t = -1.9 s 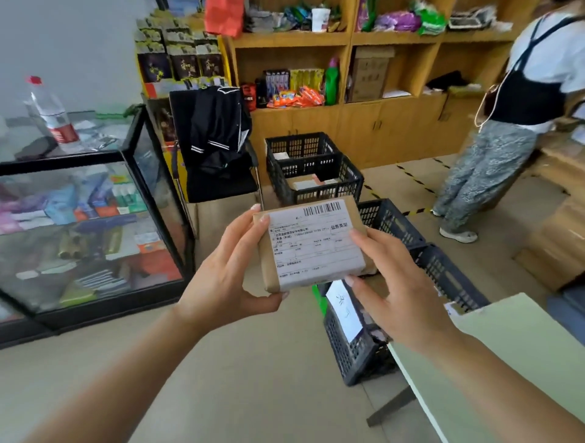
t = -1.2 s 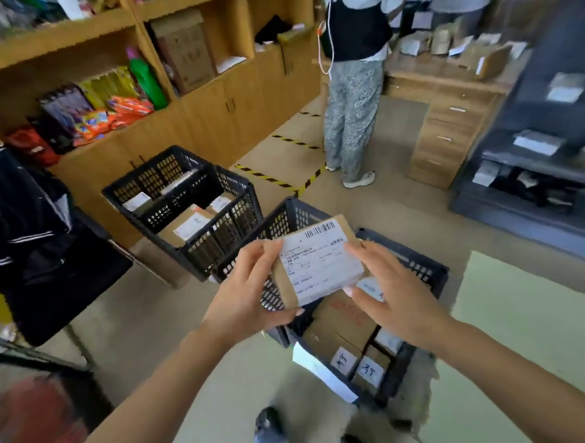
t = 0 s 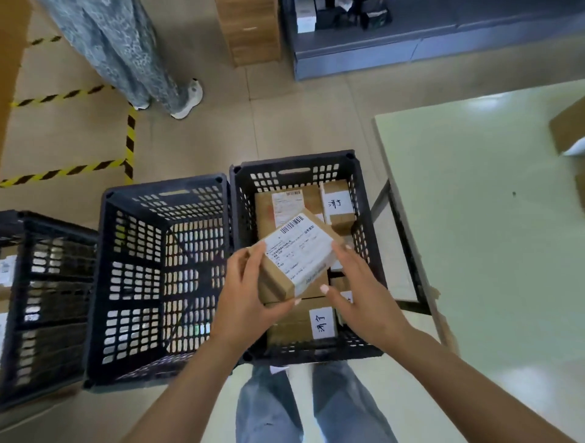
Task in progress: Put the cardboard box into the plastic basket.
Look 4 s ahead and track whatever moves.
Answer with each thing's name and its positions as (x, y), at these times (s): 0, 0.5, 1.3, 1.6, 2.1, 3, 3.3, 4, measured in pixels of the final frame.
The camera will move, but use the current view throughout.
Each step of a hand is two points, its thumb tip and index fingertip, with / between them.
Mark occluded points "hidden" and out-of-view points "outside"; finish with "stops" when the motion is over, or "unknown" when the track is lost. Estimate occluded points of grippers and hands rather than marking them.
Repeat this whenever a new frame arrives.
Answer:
small brown cardboard box with shipping label: (297, 253) (317, 253) (338, 239) (341, 248) (343, 247) (363, 272) (363, 272) hidden
left hand: (296, 301)/(260, 238) (320, 286)/(288, 244) (297, 285)/(283, 258) (298, 285)/(284, 260) (305, 283)/(295, 256) unknown
right hand: (323, 283)/(334, 236) (310, 256)/(335, 233) (327, 251)/(336, 229) (333, 273)/(335, 243) (340, 274)/(339, 245) unknown

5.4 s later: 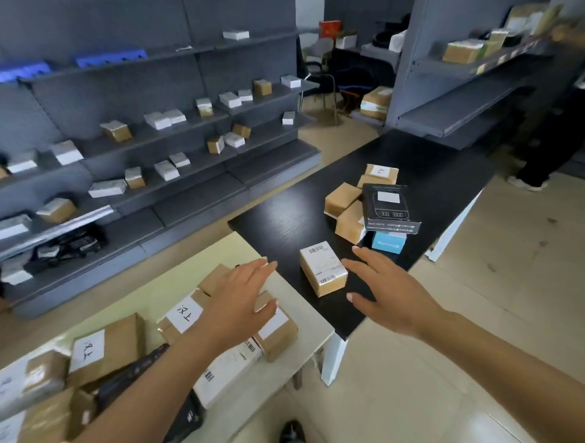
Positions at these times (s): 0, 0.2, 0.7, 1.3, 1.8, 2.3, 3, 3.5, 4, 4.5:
small cardboard box with white two-barcode label: (323, 269) (323, 269) (323, 264) (316, 271) (315, 262) (302, 227) (216, 171) (177, 223) outside hidden
left hand: (283, 293)/(276, 257) (300, 270)/(297, 239) (336, 270)/(332, 246) (352, 269)/(329, 250) (342, 253)/(321, 239) (330, 231)/(312, 214) (241, 203)/(222, 148) (226, 264)/(182, 221) outside unknown
right hand: (347, 292)/(340, 253) (355, 272)/(351, 241) (367, 258)/(359, 237) (390, 248)/(375, 233) (382, 251)/(365, 235) (329, 248)/(321, 197) (254, 205)/(240, 158) (240, 240)/(215, 198) outside unknown

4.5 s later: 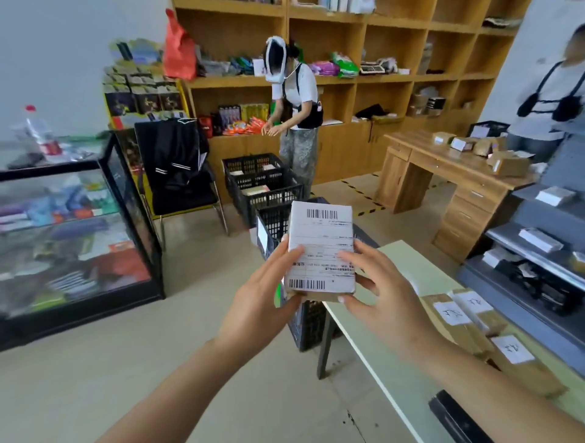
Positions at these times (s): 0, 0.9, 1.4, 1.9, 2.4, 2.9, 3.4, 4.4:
small cardboard box with white two-barcode label: (320, 250) (250, 163) (244, 146) (282, 149) (301, 167) (308, 203) (314, 226) hidden
left hand: (300, 295)/(299, 245) (240, 190)/(239, 162) (234, 161)/(236, 141) (269, 160)/(278, 148) (289, 173)/(300, 167) (298, 205)/(308, 203) (309, 226)/(315, 225) (312, 188)/(321, 184)
right hand: (338, 296)/(336, 251) (261, 185)/(255, 160) (249, 162)/(248, 148) (280, 157)/(285, 149) (295, 171)/(303, 167) (303, 206)/(311, 204) (307, 231)/(317, 228) (314, 188)/(322, 186)

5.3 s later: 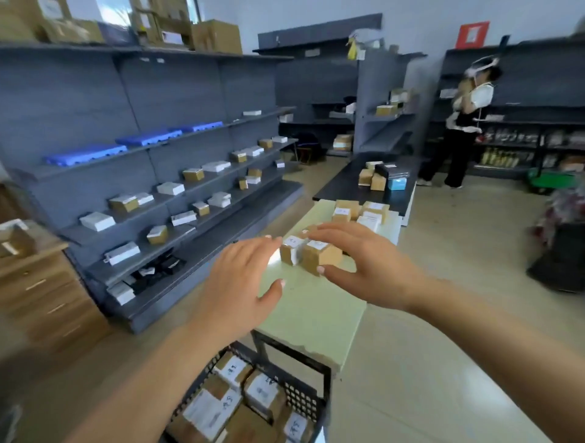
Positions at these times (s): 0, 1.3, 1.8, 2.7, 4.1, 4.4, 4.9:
left hand: (278, 280)/(275, 242) (387, 200)/(381, 188) (381, 202)/(370, 194) (360, 237)/(343, 232) (376, 244)/(354, 238) (378, 238)/(351, 232) (380, 231)/(355, 224)
right hand: (312, 267)/(298, 232) (411, 195)/(401, 185) (406, 192)/(396, 187) (369, 220)/(356, 220) (385, 233)/(361, 226) (383, 225)/(362, 216) (379, 231)/(358, 223)

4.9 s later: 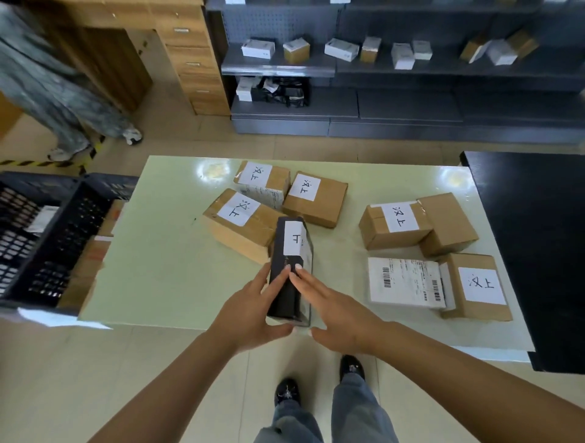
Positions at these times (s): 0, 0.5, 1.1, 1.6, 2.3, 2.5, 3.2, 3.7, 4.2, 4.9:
flat black box with shipping label: (291, 270) (309, 264) (340, 233) (323, 178) (99, 257) outside outside outside outside outside
left hand: (297, 326)/(288, 262) (292, 307)/(296, 269) (310, 265)/(269, 202) (316, 237)/(239, 157) (137, 336)/outside (19, 391)/outside outside outside outside outside
right hand: (305, 326)/(292, 268) (326, 289)/(311, 243) (371, 245)/(374, 203) (369, 178)/(381, 112) (160, 301)/(97, 203) (52, 370)/outside outside outside outside outside

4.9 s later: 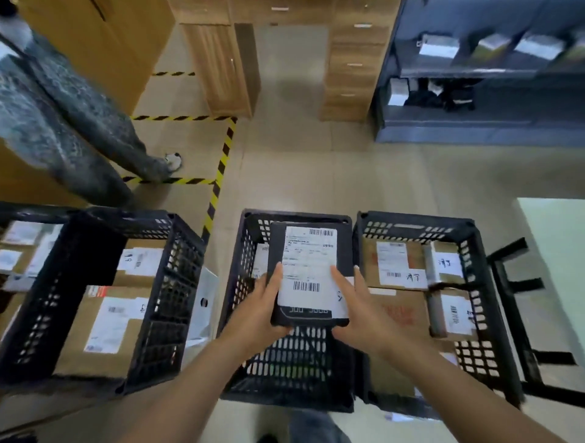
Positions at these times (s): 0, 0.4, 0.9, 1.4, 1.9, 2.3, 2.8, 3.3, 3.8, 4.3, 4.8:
left hand: (295, 323)/(276, 257) (293, 305)/(288, 263) (293, 302)/(293, 275) (286, 314)/(291, 287) (298, 292)/(298, 270) (315, 245)/(321, 216) outside unknown
right hand: (329, 329)/(335, 260) (313, 307)/(323, 270) (311, 302)/(318, 278) (304, 311)/(311, 290) (304, 293)/(311, 273) (324, 256)/(331, 223) unknown

